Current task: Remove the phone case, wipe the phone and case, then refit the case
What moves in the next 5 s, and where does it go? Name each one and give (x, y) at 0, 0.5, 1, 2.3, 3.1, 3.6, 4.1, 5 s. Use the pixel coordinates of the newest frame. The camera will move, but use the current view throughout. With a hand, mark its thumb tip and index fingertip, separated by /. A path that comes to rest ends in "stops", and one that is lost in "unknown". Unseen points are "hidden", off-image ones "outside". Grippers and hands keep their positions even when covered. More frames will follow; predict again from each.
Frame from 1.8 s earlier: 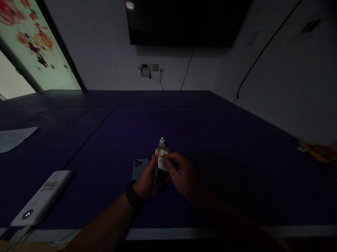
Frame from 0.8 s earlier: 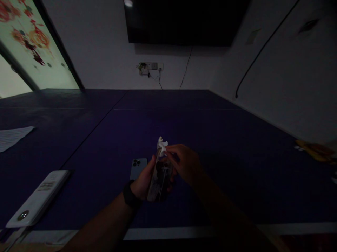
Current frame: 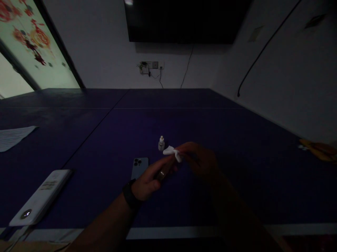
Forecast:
phone case: (166, 172) (167, 172) (158, 169) (185, 148) stops
blue smartphone: (140, 169) (140, 169) (140, 169) (140, 169) (142, 169) (146, 166) (162, 167) (164, 175)
white wipe: (173, 153) (172, 156) (180, 187) (195, 151) (194, 155) (195, 153) (195, 141) (158, 152)
left hand: (158, 182)/(174, 159) (159, 181)/(176, 161) (145, 151)/(166, 149) (171, 166)/(175, 165) (154, 179)/(144, 172) (144, 159)/(153, 156) (153, 154)/(169, 152) (156, 156)/(167, 159)
right hand: (180, 156)/(174, 155) (180, 160)/(173, 159) (171, 170)/(170, 170) (188, 146)/(190, 144) (192, 150)/(191, 148) (194, 148)/(192, 147) (194, 137)/(193, 135) (163, 155)/(153, 151)

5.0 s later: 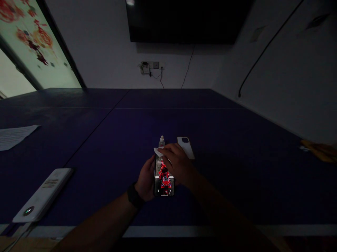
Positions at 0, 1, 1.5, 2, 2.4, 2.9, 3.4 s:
blue smartphone: (164, 174) (163, 174) (162, 173) (160, 175) (158, 175) (158, 174) (156, 172)
white wipe: (158, 152) (159, 159) (160, 160) (161, 154) (161, 177) (168, 174) (164, 192)
left hand: (157, 156)/(167, 158) (158, 155)/(167, 159) (156, 156)/(166, 150) (157, 158)/(168, 159) (158, 157)/(168, 160) (157, 156)/(169, 160) (155, 155)/(167, 157)
right hand: (163, 155)/(154, 150) (163, 163)/(156, 161) (165, 165)/(157, 161) (162, 159)/(157, 157) (164, 186)/(161, 186) (172, 188)/(167, 190) (166, 207)/(166, 208)

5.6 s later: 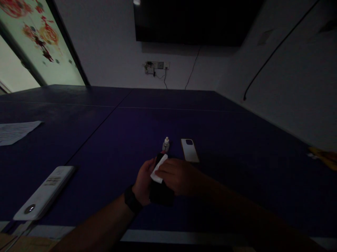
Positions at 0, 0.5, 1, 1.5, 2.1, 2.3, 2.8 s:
white wipe: (159, 169) (170, 184) (150, 177) (150, 177) (168, 181) (156, 182) (165, 182)
right hand: (161, 180)/(158, 180) (180, 197)/(170, 190) (156, 190)/(148, 182) (155, 189)/(149, 183) (171, 185)/(165, 180) (164, 183)/(156, 180) (164, 176)/(162, 178)

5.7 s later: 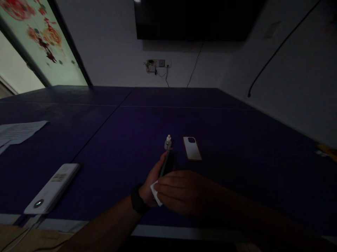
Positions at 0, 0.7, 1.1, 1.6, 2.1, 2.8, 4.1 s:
blue smartphone: (166, 167) (166, 179) (168, 174) (165, 178) (164, 178) (164, 180) (173, 165)
white wipe: (156, 193) (175, 150) (184, 151) (173, 177) (177, 162) (174, 172) (180, 147)
left hand: (165, 157)/(171, 165) (166, 158)/(183, 164) (163, 157)/(179, 161) (165, 159)/(172, 166) (165, 160)/(174, 165) (165, 158)/(174, 166) (168, 171)/(173, 157)
right hand: (165, 196)/(159, 197) (181, 151)/(172, 152) (189, 153)/(182, 149) (186, 185)/(173, 179) (186, 175)/(175, 169) (183, 184)/(173, 179) (189, 153)/(181, 147)

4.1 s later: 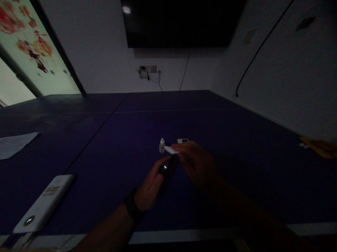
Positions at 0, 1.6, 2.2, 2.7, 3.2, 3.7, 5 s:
blue smartphone: (166, 167) hidden (165, 174) (166, 174) (165, 177) (165, 177) (161, 173)
white wipe: (171, 150) (162, 179) (180, 149) (170, 145) (156, 155) (159, 157) (164, 189)
left hand: (161, 173)/(167, 160) (162, 181)/(161, 160) (157, 158)/(167, 157) (158, 161)/(172, 159) stops
right hand: (180, 154)/(172, 150) (175, 190)/(159, 182) (187, 152)/(179, 146) (178, 147)/(168, 143) (161, 162)/(152, 159) (165, 167)/(154, 163) (168, 198)/(159, 194)

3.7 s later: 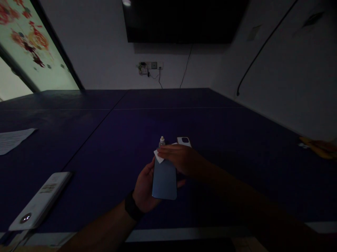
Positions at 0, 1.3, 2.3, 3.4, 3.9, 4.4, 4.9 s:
white wipe: (159, 155) (163, 188) (169, 185) (157, 150) (162, 152) (158, 157) (163, 151)
right hand: (165, 166)/(154, 162) (168, 197)/(158, 193) (180, 190)/(170, 188) (158, 156)/(154, 156) (164, 158)/(159, 159) (161, 162)/(160, 165) (166, 155)/(164, 156)

